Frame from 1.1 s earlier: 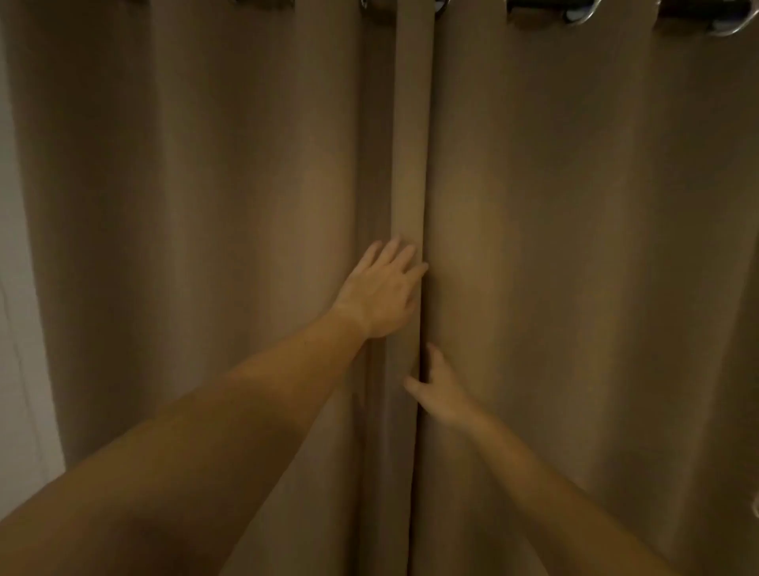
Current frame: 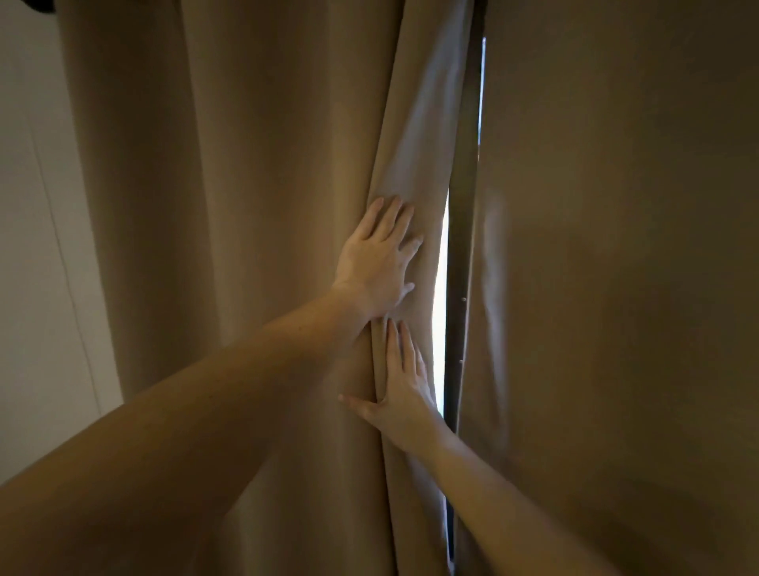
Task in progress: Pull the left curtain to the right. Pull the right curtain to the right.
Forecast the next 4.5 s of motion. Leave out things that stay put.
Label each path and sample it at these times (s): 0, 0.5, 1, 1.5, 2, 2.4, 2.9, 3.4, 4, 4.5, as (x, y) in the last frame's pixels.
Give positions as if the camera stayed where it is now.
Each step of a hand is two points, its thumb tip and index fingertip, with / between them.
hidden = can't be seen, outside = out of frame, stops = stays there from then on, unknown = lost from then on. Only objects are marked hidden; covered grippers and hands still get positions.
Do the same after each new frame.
brown curtain panel: (273, 267) (192, 253) (143, 279) (125, 270) (101, 268) (88, 265) (95, 277) (106, 292) (119, 320) (129, 289)
right hand: (338, 391)/(397, 315) (225, 365)/(275, 300) (136, 354)/(194, 297) (94, 350)/(138, 295) (60, 348)/(99, 291) (41, 346)/(90, 290) (63, 359)/(101, 299) (98, 382)/(129, 315) (227, 402)/(239, 336) (377, 422)/(386, 349)

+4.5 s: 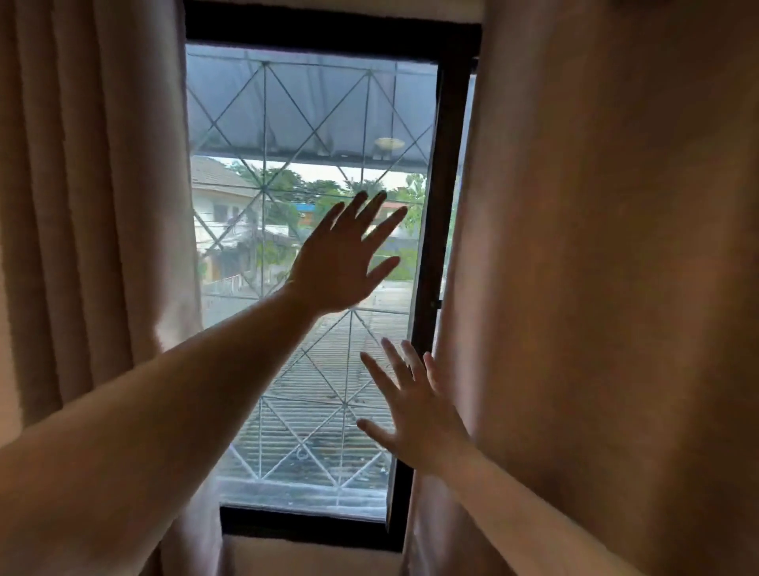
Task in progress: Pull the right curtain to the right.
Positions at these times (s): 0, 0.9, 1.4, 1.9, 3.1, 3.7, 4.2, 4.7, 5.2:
brown curtain panel: (605, 291) (634, 290) (665, 318) outside outside outside outside outside outside
left hand: (401, 253)/(403, 200) (553, 230)/(565, 177) (615, 243)/(626, 192) (714, 252)/(724, 199) outside outside outside outside outside
right hand: (357, 417)/(367, 348) (451, 381)/(463, 331) (503, 376)/(520, 331) (586, 387)/(601, 341) (737, 386)/(754, 346) outside outside outside outside

